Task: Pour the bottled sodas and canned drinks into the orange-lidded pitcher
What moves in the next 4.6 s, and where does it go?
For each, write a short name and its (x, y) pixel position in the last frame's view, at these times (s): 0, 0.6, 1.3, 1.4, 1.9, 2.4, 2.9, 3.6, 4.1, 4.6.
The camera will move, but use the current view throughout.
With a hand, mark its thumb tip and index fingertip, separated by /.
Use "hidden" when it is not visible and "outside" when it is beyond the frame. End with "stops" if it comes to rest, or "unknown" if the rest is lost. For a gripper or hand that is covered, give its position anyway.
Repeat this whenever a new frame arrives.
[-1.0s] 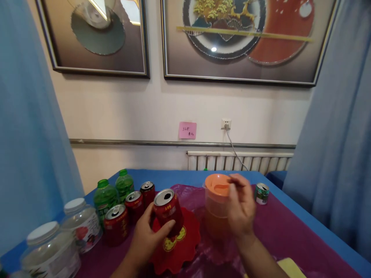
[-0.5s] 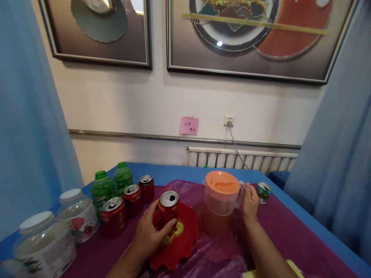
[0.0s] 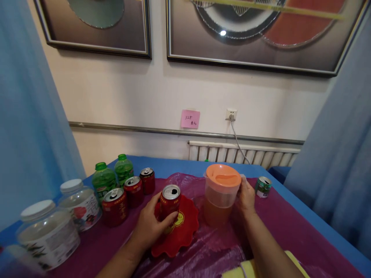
red drink can: (170, 203) (171, 204) (171, 205) (171, 204) (169, 207) (168, 207) (172, 211) (172, 214) stops
clear pitcher with orange lid: (220, 195) (220, 197) (218, 196) (217, 196) (199, 176) (203, 189) (204, 195) (202, 200) (202, 201) (200, 203)
left hand: (174, 210)/(167, 192) (175, 212)/(168, 192) (174, 213)/(168, 191) (174, 213)/(168, 191) (173, 216)/(168, 194) (173, 219)/(167, 197) (174, 228)/(170, 200) (176, 230)/(172, 205) (177, 232)/(173, 207) (178, 233)/(174, 209)

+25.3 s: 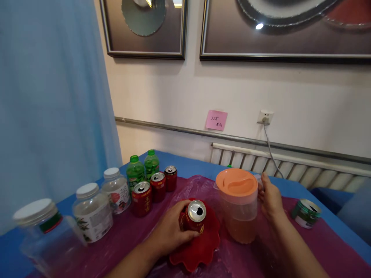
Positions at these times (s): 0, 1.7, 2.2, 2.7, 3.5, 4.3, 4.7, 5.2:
red drink can: (194, 218) (200, 213) (193, 216) (199, 225) (336, 246) (334, 239) stops
clear pitcher with orange lid: (239, 205) hidden (249, 206) stops
left hand: (195, 237)/(196, 205) (198, 221)/(196, 199) (196, 222)/(195, 200) (198, 229)/(198, 199) (195, 212)/(194, 193) (192, 209)/(193, 195) (176, 196)/(176, 187) (156, 185)/(143, 174)

